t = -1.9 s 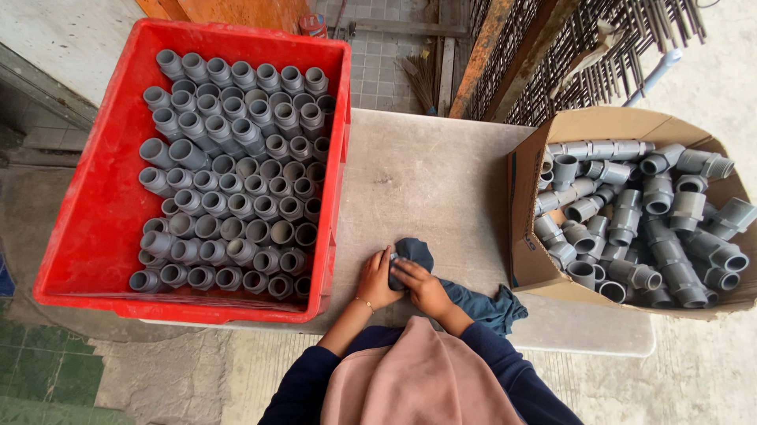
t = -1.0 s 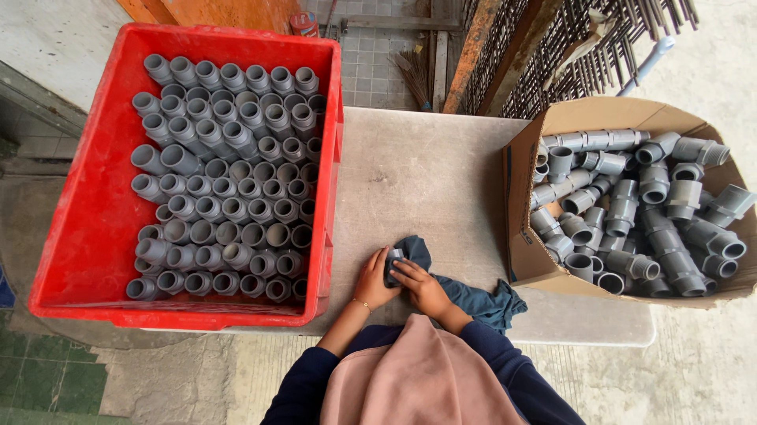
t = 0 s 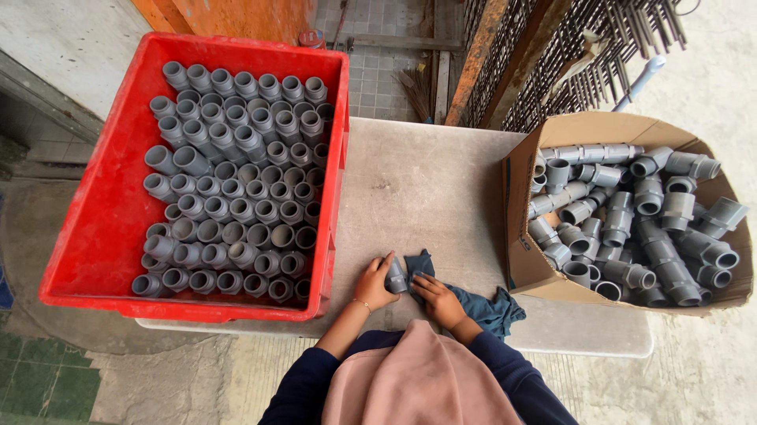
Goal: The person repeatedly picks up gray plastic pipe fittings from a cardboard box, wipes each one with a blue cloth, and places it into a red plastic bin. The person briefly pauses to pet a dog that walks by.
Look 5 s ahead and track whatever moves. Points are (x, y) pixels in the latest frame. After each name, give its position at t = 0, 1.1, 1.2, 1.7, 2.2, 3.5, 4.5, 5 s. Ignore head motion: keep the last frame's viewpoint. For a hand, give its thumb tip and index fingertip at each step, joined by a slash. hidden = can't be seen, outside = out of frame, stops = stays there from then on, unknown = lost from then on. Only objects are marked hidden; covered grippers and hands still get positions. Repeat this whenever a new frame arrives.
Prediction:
blue cloth: (473, 305) (423, 284) stops
gray plastic pipe fitting: (395, 276) (304, 178) (286, 167) (275, 143) (270, 140) (279, 142) stops
gray plastic pipe fitting: (557, 175) (557, 175) (557, 175) (557, 175) (557, 175) (557, 175) (563, 190) (566, 198)
left hand: (400, 297)/(394, 251) (317, 219)/(285, 183) (301, 205)/(270, 174) (293, 175)/(279, 158) (297, 175)/(281, 155) (390, 177)/(382, 125) (544, 202)/(558, 169) (544, 208)/(571, 169)
right hand: (423, 290)/(407, 285) (303, 195)/(310, 162) (285, 183)/(290, 151) (275, 155)/(276, 133) (275, 154)/(275, 134) (396, 166)/(383, 132) (557, 204)/(557, 178) (568, 187)/(566, 186)

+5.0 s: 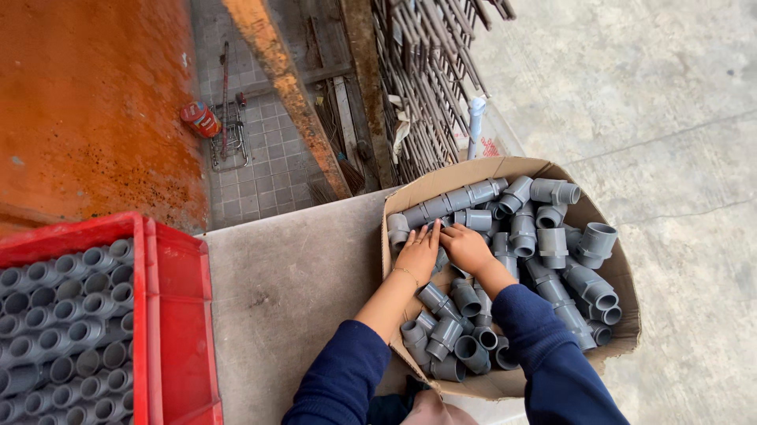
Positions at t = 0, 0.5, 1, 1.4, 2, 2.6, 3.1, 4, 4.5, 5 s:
blue cloth: (393, 404) (393, 404) (401, 390) (381, 401) (384, 401) (397, 391) (403, 357) (387, 328) (383, 322) (357, 350)
gray plastic pipe fitting: (440, 256) (339, 365) (267, 419) (272, 412) (275, 416) (277, 414) (275, 415) (275, 413) (275, 414) hidden
left hand: (426, 268)/(437, 222) (351, 364)/(339, 328) outside/(265, 391) outside/(274, 384) outside/(277, 386) outside/(276, 384) outside/(276, 384) outside/(276, 382) outside/(277, 381) outside/(284, 377)
right hand: (441, 241)/(440, 239) (348, 347)/(335, 327) (309, 402)/(304, 370) outside/(264, 418) (287, 423)/(270, 410) (304, 422)/(321, 391) (378, 348)/(374, 350) (372, 382)/(352, 359) (363, 400)/(364, 390) (287, 407)/(291, 386)

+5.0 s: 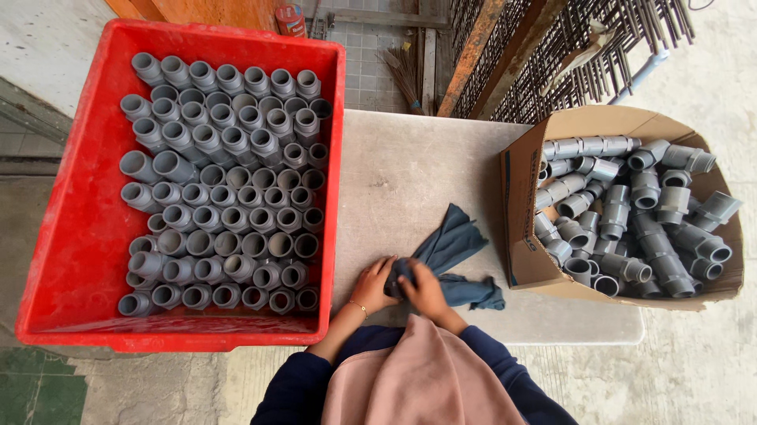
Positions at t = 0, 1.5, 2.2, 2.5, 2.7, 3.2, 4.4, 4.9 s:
right hand: (398, 277)/(405, 262) (406, 300)/(388, 287) (419, 286)/(403, 270) (421, 272)/(404, 255) (405, 286)/(387, 277) (407, 284)/(396, 265) (413, 289)/(394, 277) (417, 277)/(409, 261)

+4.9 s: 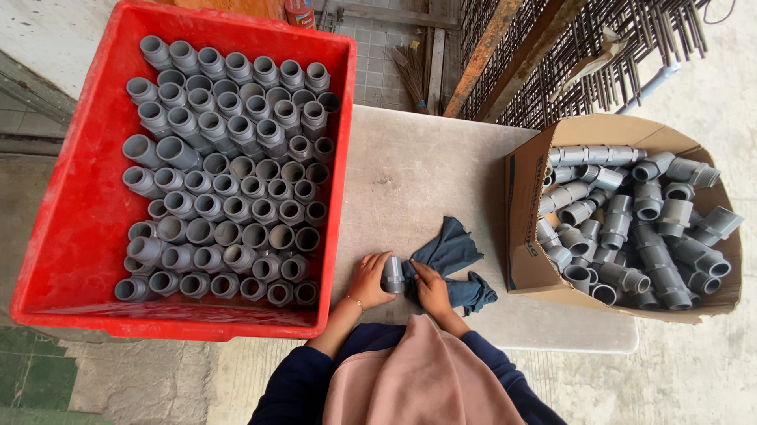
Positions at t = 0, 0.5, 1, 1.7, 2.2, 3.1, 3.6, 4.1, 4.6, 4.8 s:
blue cloth: (451, 262) (453, 261) (451, 264) (452, 263) (454, 260) (451, 263) (450, 262) (455, 259) (449, 262) (438, 278)
gray plastic pipe fitting: (393, 274) (392, 270) (393, 268) (398, 269) (395, 270) (392, 270) (393, 273) (395, 272) (396, 247) (405, 251)
left hand: (394, 295)/(393, 250) (397, 293)/(387, 242) (392, 293)/(388, 244) (397, 295)/(389, 247) (395, 293)/(389, 244) (396, 292)/(393, 247) (394, 295)/(389, 243) (396, 296)/(385, 243) (400, 244)/(401, 241) (411, 250)/(410, 246)
right hand: (416, 275)/(410, 258) (406, 256)/(399, 242) (405, 294)/(385, 280) (415, 277)/(401, 260) (407, 262)/(394, 247) (418, 287)/(401, 268) (409, 278)/(390, 270) (415, 265)/(402, 249) (422, 295)/(405, 283) (416, 268)/(428, 234)

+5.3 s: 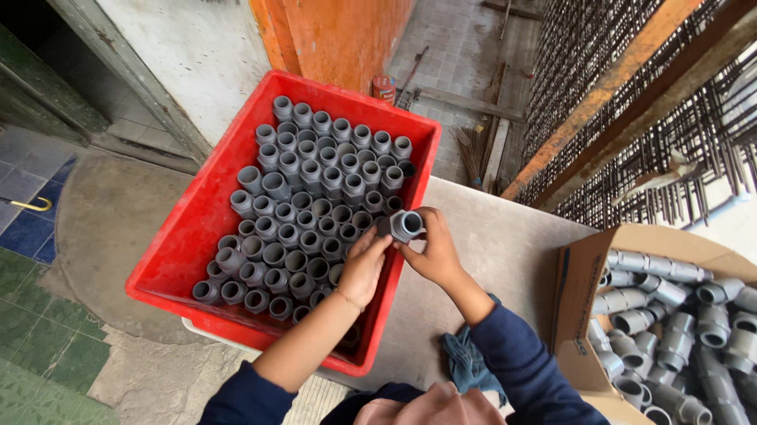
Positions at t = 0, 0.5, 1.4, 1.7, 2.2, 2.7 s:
gray plastic pipe fitting: (403, 226) (372, 195) (375, 190) stops
left hand: (400, 228)/(382, 219) (373, 214)/(372, 202) (383, 212)/(372, 189) (394, 224)/(380, 198) (522, 314)/(535, 277) (616, 295)/(642, 261)
right hand: (395, 245)/(412, 214) (372, 208)/(377, 182) (379, 211)/(372, 187) (422, 234)/(414, 214) (544, 303)/(543, 287) (620, 302)/(634, 270)

